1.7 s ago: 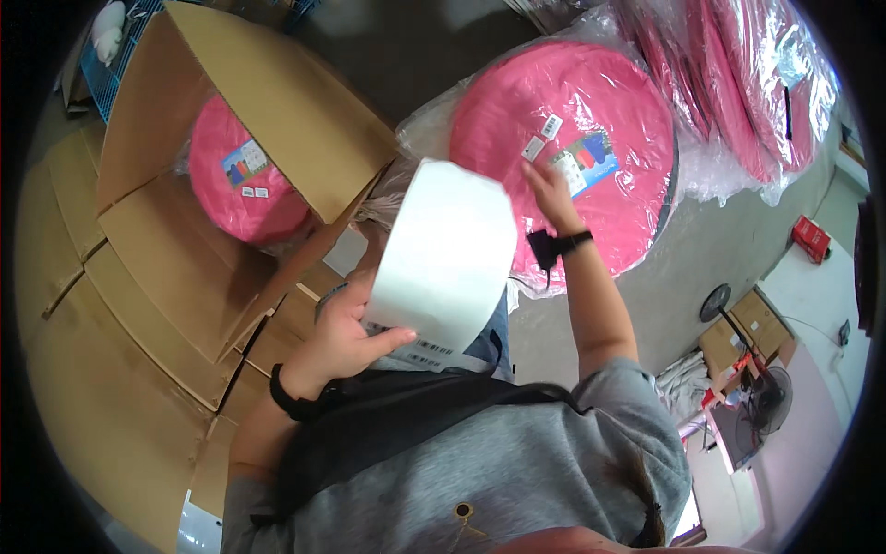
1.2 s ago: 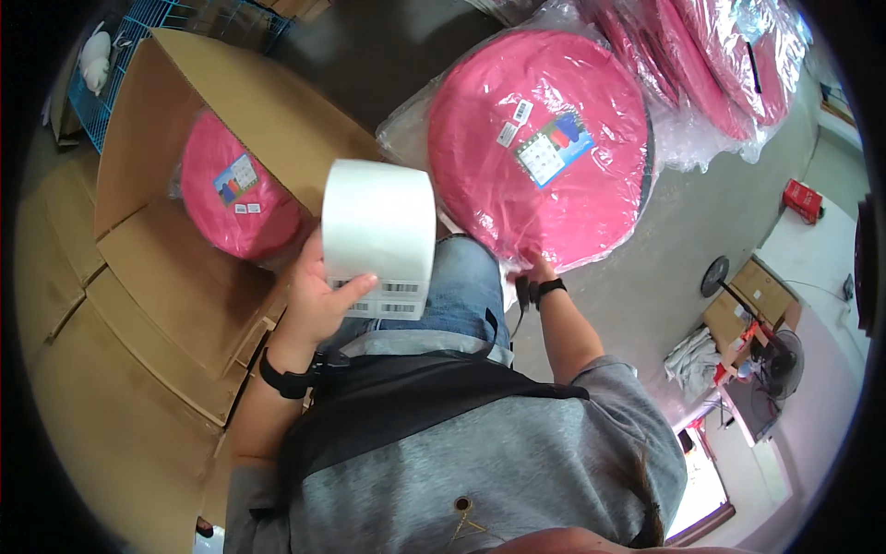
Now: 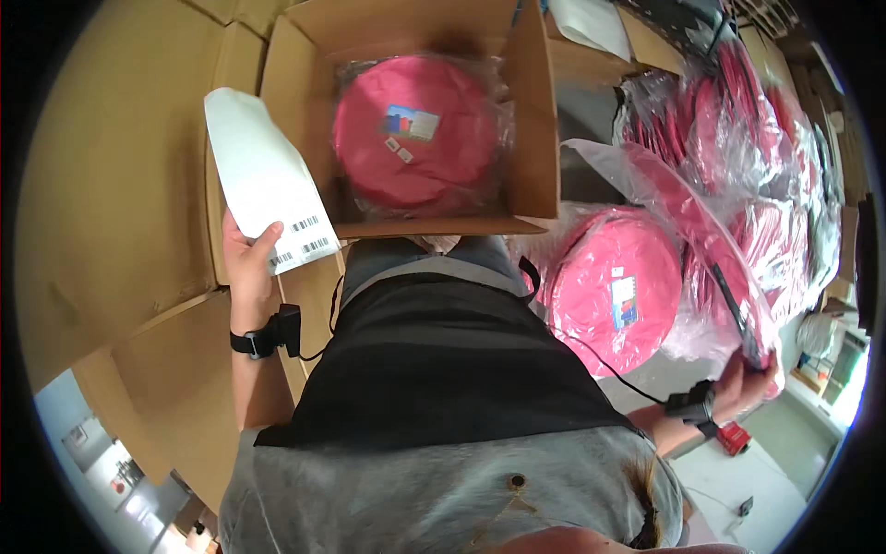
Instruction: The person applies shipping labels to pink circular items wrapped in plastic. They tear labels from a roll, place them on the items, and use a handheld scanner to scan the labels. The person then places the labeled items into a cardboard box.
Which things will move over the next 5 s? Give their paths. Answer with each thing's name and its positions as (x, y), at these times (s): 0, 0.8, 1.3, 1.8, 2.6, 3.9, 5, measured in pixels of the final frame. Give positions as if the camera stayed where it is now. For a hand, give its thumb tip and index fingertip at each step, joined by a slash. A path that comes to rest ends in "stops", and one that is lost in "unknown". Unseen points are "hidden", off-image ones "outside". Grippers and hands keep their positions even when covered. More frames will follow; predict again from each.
white barcode label strip: (269, 180) (232, 215) (312, 163) (547, 226) (659, 304) (669, 297) (648, 297)
pink disc in plastic wrap: (692, 242) (410, 90) (430, 123) stops
left hand: (280, 221)/(257, 191) (253, 232)/(228, 209) (317, 169)/(315, 140) (516, 205)/(538, 173) (606, 282)/(612, 239) (624, 272)/(611, 207) (621, 273)/(609, 210)
right hand: (775, 351)/(771, 338) (454, 66)/(446, 66) (473, 139)/(464, 139) (575, 220)/(560, 200) (649, 278)/(641, 255) (659, 273)/(650, 257) (622, 299)/(611, 293)

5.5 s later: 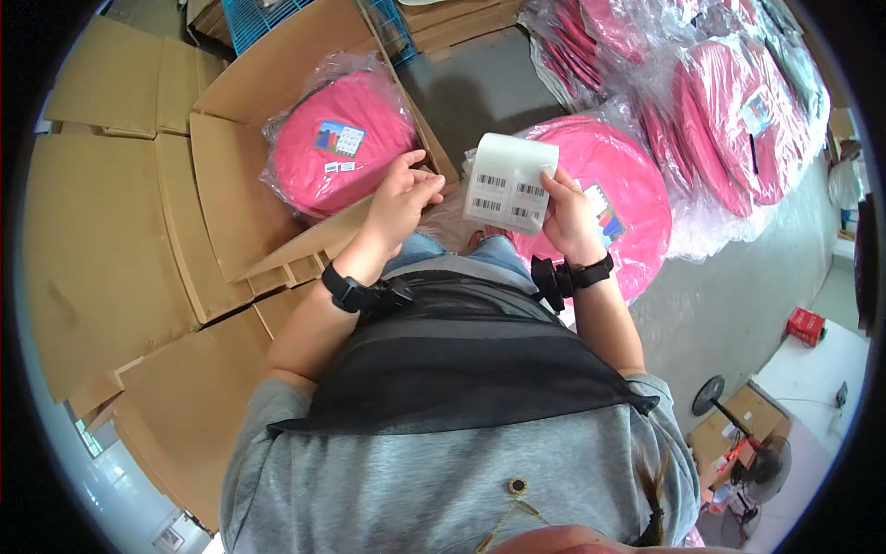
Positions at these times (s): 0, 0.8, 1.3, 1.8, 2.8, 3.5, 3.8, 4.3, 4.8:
white barcode label strip: (511, 180) (604, 206) (593, 205) (472, 128) hidden hidden hidden hidden hidden
left hand: (438, 176)/(427, 154) (373, 224)/(380, 214) (280, 215)/(281, 209) (253, 184)/(256, 185) (299, 183)/(308, 185) (312, 218)/(317, 222) (303, 211)/(308, 215) (310, 207)/(314, 211) (320, 211)/(325, 213)
right hand: (546, 173)/(532, 158) (605, 224)/(601, 219) (568, 238)/(573, 233) (409, 126)/(406, 113) (515, 129)/(523, 113) (466, 315)/(470, 304) (482, 385)/(492, 389) (243, 148)/(251, 164) (327, 218)/(322, 218)

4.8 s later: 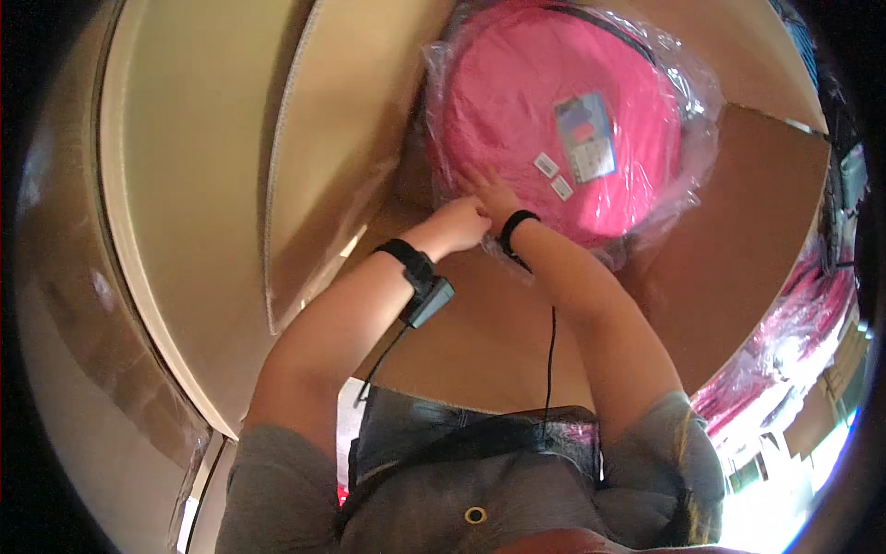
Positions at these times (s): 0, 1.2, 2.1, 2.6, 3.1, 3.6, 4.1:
pink disc in plastic wrap: (556, 125) (677, 118) (670, 115) (648, 94) (603, 103) (630, 82) (672, 95)
pink disc in plastic wrap: hidden (535, 146) (525, 130) (526, 126) (494, 133) (562, 115) (608, 129)
left hand: (487, 221)/(483, 216) (348, 502)/(351, 461) (434, 163)/(435, 162) (455, 161)/(451, 158) (456, 176)/(449, 166) (541, 233)/(563, 195) (441, 173)/(429, 164)
right hand: (469, 207)/(458, 192) (697, 230)/(701, 226) (689, 242)/(699, 240) (654, 242)/(661, 243) (586, 228)/(581, 217) (566, 236)/(607, 175) (609, 239)/(658, 192)

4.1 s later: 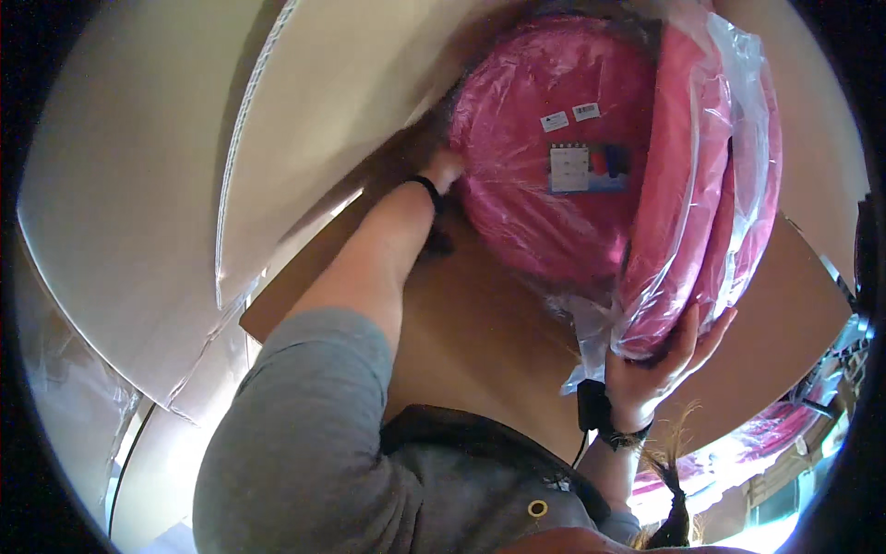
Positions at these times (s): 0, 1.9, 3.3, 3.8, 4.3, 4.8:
pink disc in plastic wrap: (748, 187) (639, 228) stops
left hand: (468, 154)/(459, 139) (489, 350)/(502, 308) (554, 483)/(563, 473) (573, 484)/(577, 484) (560, 502)/(567, 494) (474, 524)/(469, 516)
right hand: (631, 318)/(705, 301) (514, 478)/(545, 461) (489, 503)/(499, 497) (542, 518)/(552, 505) (539, 531)/(542, 515) (495, 517)/(491, 514)

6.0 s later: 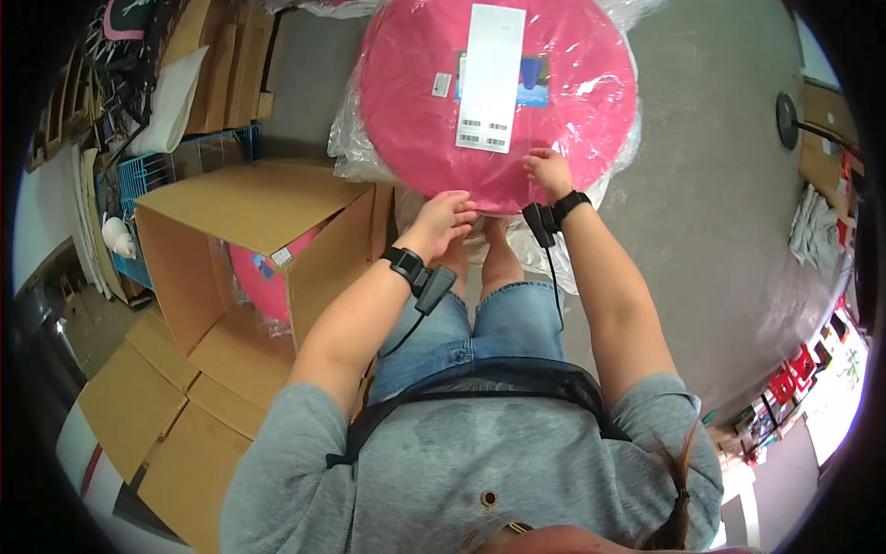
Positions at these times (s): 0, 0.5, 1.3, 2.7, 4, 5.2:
white barcode label strip: (491, 78) (485, 79) (464, 147) (361, 182) (380, 172) (405, 168)
small barcode sticker: (471, 123) (462, 115) (460, 174) (421, 203) (445, 52) (450, 58)
left hand: (468, 192)/(470, 192) (437, 153)/(437, 148) (463, 179)/(473, 165) (451, 217)/(448, 214) (426, 254)/(430, 254) (434, 259)/(436, 258)
right hand: (524, 157)/(527, 152) (497, 134)/(509, 134) (528, 186)/(524, 174) (451, 207)/(449, 200) (455, 56)/(453, 53) (456, 84)/(479, 46)

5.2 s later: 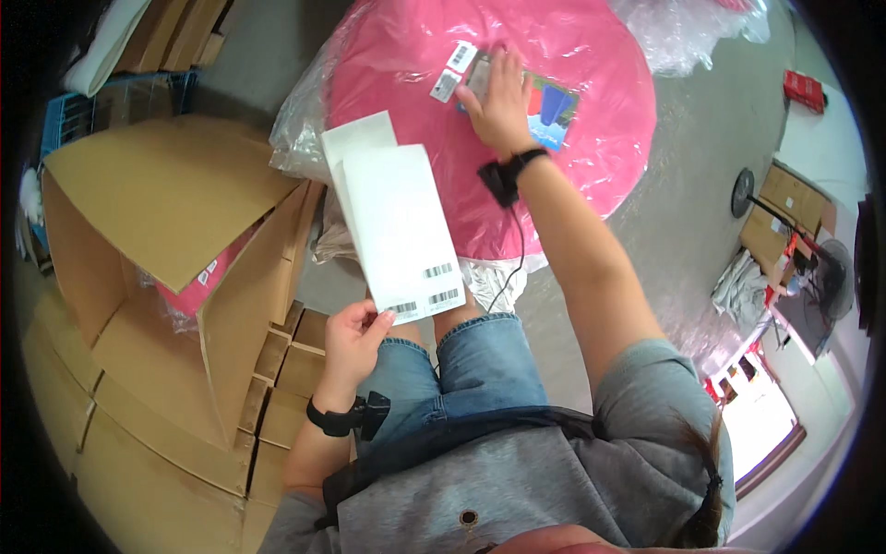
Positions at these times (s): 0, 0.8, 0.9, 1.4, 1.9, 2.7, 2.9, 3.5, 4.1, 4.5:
white barcode label strip: (397, 222) (362, 351) (351, 356) (268, 453) (219, 499) (232, 515) (245, 510) (139, 475) outside outside
pink disc in plastic wrap: (491, 118) (496, 104) (499, 105) (557, 76) (600, 340) (94, 368) (140, 301) (185, 243) stops
small barcode sticker: (461, 55) (458, 55) (465, 53) (524, 9) (203, 270) (130, 486) (148, 407) (164, 370) (186, 329) (186, 329)
left hand: (391, 313)/(392, 311) (336, 392)/(334, 383) (325, 408)/(324, 400) (277, 493)/(273, 488) (228, 515)/(227, 510) (252, 530)/(246, 524) (269, 530)/(265, 525) (164, 493)/(158, 483) outside/(245, 536) outside/(347, 548)
right hand: (457, 90)/(501, 52) (514, 217)/(490, 210) (524, 218)/(495, 209) (619, 188)/(605, 168) (747, 471)/(760, 449) unknown

